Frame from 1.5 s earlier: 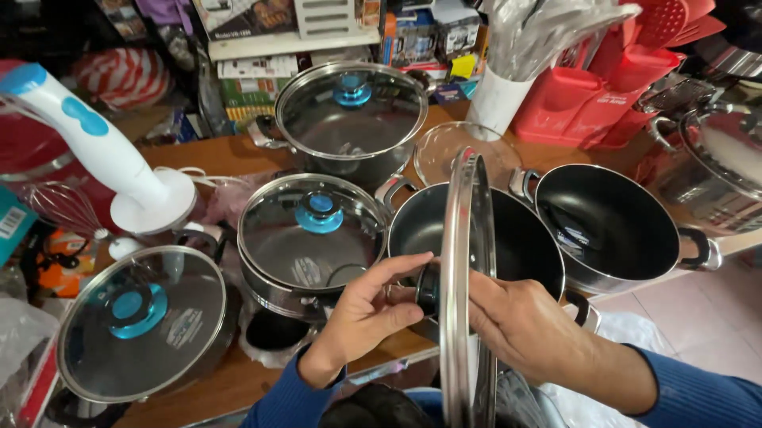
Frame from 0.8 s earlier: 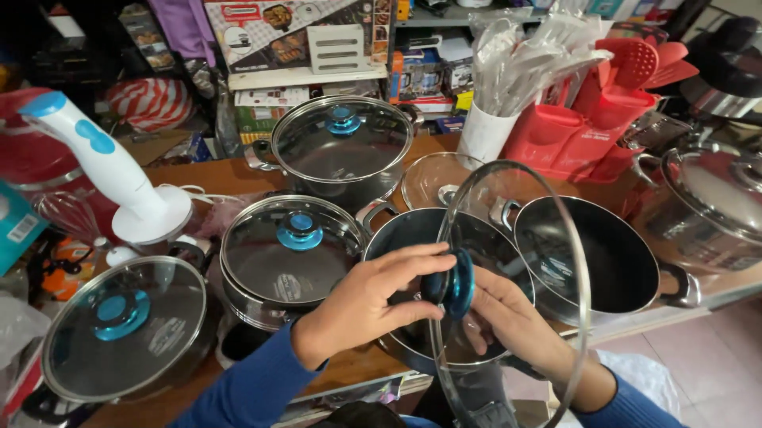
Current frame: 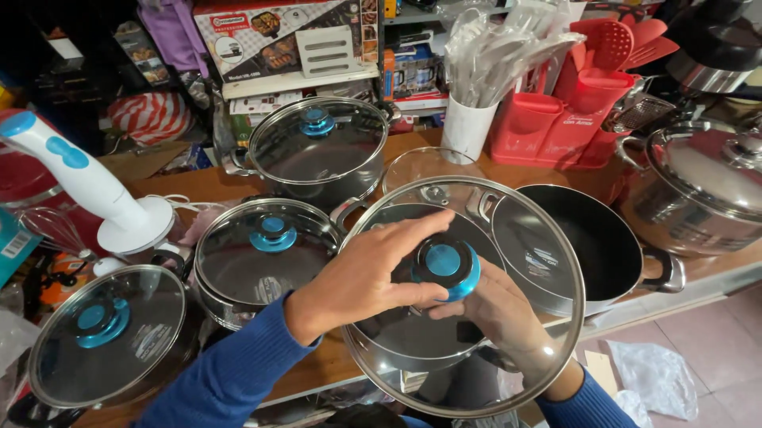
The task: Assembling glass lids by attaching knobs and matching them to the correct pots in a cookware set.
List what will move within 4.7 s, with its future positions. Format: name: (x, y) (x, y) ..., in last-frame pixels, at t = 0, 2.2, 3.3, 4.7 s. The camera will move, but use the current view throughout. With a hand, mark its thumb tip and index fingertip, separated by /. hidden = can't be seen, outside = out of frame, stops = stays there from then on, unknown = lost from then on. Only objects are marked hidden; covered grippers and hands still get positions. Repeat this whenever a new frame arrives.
large glass lid with blue knob: (460, 295) (305, 239) (349, 286) (431, 286)
left hand: (442, 297)/(453, 216) (285, 265)/(299, 274) (291, 339)/(301, 285) (374, 307)/(382, 269)
right hand: (465, 270)/(434, 262) (569, 315)/(589, 310) (574, 332)/(602, 299) (438, 273)/(420, 225)

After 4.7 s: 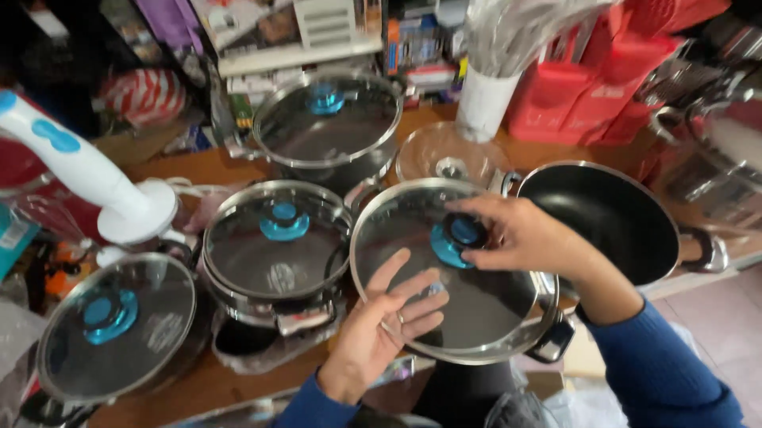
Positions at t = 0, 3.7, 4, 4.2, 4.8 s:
medium glass lid with blue knob: (450, 160) (479, 109) (507, 78) (564, 101) (572, 256)
right hand: (468, 258)/(448, 206) (518, 89)/(531, 81) (557, 76)/(566, 61) (630, 128)/(610, 99) (686, 365)/(653, 278)

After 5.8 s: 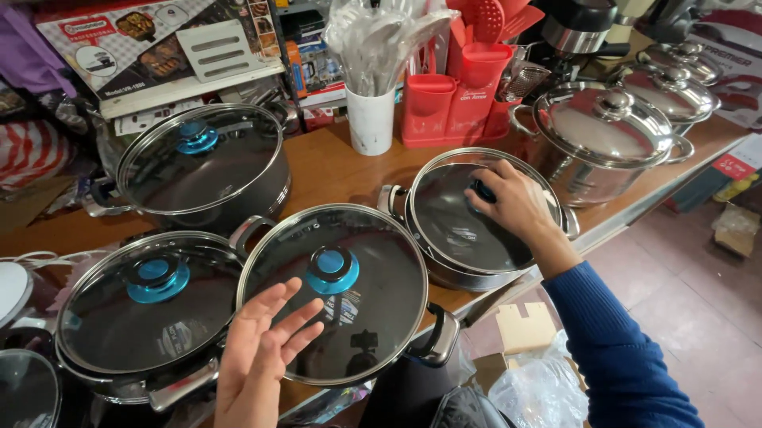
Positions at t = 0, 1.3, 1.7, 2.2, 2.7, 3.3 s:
medium glass lid with blue knob: (482, 209) (477, 217) (477, 217) (472, 218) (490, 192) (482, 152)
shallow black pot: (480, 222) (480, 222) (480, 222) (472, 229) (489, 204) (478, 169)
left hand: (264, 332)/(285, 291) (282, 311)/(303, 275) (417, 177)/(381, 182) (408, 192)/(392, 197) (424, 169)/(408, 170) (368, 138)/(364, 140)
right hand: (468, 193)/(474, 174) (486, 198)/(504, 157) (559, 230)/(556, 231) (538, 233)/(545, 225) (557, 209)/(564, 197) (585, 162)/(569, 144)

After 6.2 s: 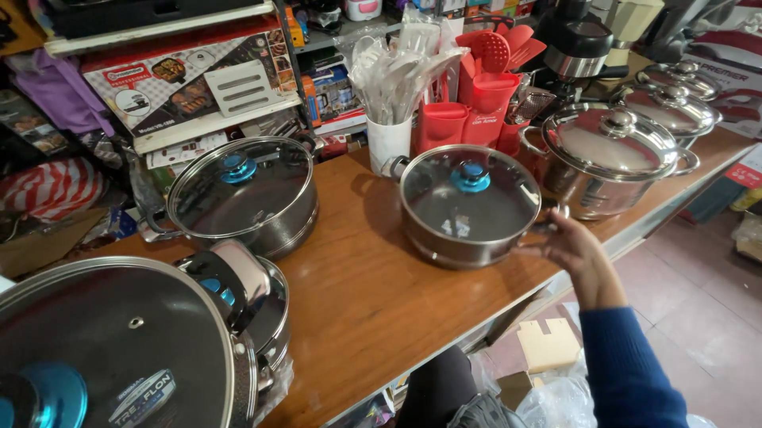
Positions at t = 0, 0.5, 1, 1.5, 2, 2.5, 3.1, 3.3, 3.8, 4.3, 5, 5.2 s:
large glass lid with blue knob: (469, 191) (472, 170) stops
large black pot: (468, 214) (471, 192) (478, 187) stops
medium glass lid with blue knob: hidden hidden hidden (430, 318) (427, 302) (414, 286) (402, 275) (393, 265) (390, 252) (402, 248) stops
shallow black pot: hidden hidden hidden (431, 326) (428, 310) (416, 294) (403, 283) (395, 274) (392, 262) (403, 258) stops
small black pot: (264, 323) (264, 323) (264, 323) (264, 323) (264, 323) (264, 323) (264, 323) (264, 323) (264, 323) (264, 323) (264, 323) (100, 372)
right hand: (553, 205)/(546, 207) (560, 177)/(547, 178) (542, 221)/(541, 203) (501, 336)/(493, 311) (496, 286)/(484, 291) (499, 275)/(484, 266) (492, 269)/(486, 252) (479, 262)/(476, 245) (470, 241)/(465, 228) (450, 275)/(454, 273) (279, 337)/(265, 349) (246, 354)/(242, 358)

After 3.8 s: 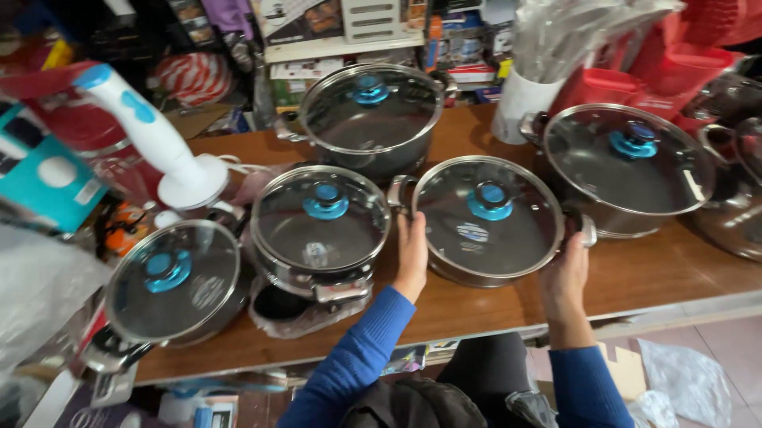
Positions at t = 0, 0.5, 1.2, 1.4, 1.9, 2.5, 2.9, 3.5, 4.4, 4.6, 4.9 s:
small glass lid with blue knob: (320, 216) (320, 216) (320, 216) (320, 216) (321, 217) (316, 215) (357, 217) (424, 210) (441, 205) stops
small black pot: (320, 235) (320, 235) (320, 235) (314, 231) (318, 232) (314, 232) (355, 235) (419, 229) (437, 223) stops
left hand: (420, 211)/(402, 212) (436, 263)/(419, 253) (248, 275)/(236, 249) (258, 258)/(237, 239) (268, 256)/(246, 236) (268, 270)/(240, 236) (295, 224)/(260, 162) (432, 210)/(443, 149) (462, 205)/(443, 156) stops
right hand: (587, 230)/(583, 214) (563, 253)/(568, 253) (381, 253)/(361, 260) (352, 255)/(341, 260) (343, 271)/(346, 260) (356, 280)/(366, 235) (408, 298)/(408, 249) (465, 304)/(469, 250) (489, 301)/(490, 247) (488, 300)/(488, 257) (493, 300)/(490, 254)

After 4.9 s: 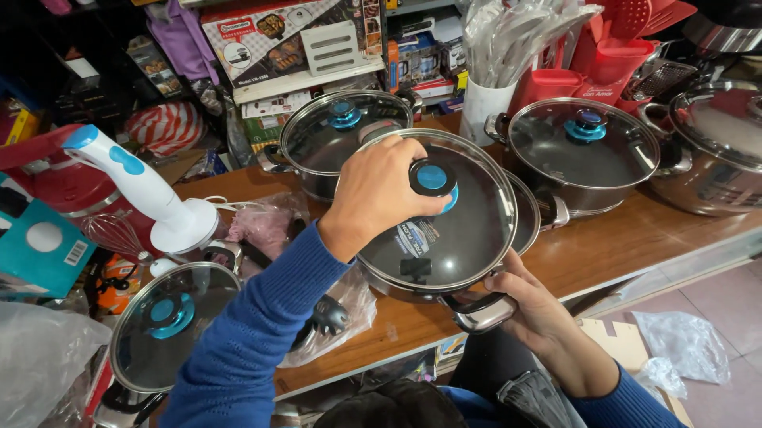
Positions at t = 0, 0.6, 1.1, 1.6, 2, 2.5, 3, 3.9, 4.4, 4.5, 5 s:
small glass lid with blue knob: (430, 209) (430, 213) (456, 213) (474, 204) (474, 113) (476, 99) (470, 106) (469, 112) stops
small black pot: (429, 227) (429, 227) (454, 226) (473, 216) (471, 136) (474, 118) (467, 124) (466, 131) stops
left hand: (448, 201)/(423, 159) (451, 215)/(421, 166) (365, 152)/(365, 170) (400, 151)/(420, 159) (407, 85)/(416, 94) (419, 81)/(412, 89) (414, 85)/(399, 101) (411, 98)/(405, 109) (407, 102)/(416, 108) (403, 104)/(416, 111) (392, 109)/(409, 117)
right hand: (487, 284)/(477, 244) (491, 283)/(491, 229) (531, 273)/(516, 232) (563, 241)/(537, 209) (573, 106)/(565, 115) (561, 74)/(555, 90) (549, 86)/(542, 100) (547, 92)/(544, 106) (549, 83)/(543, 102) stops

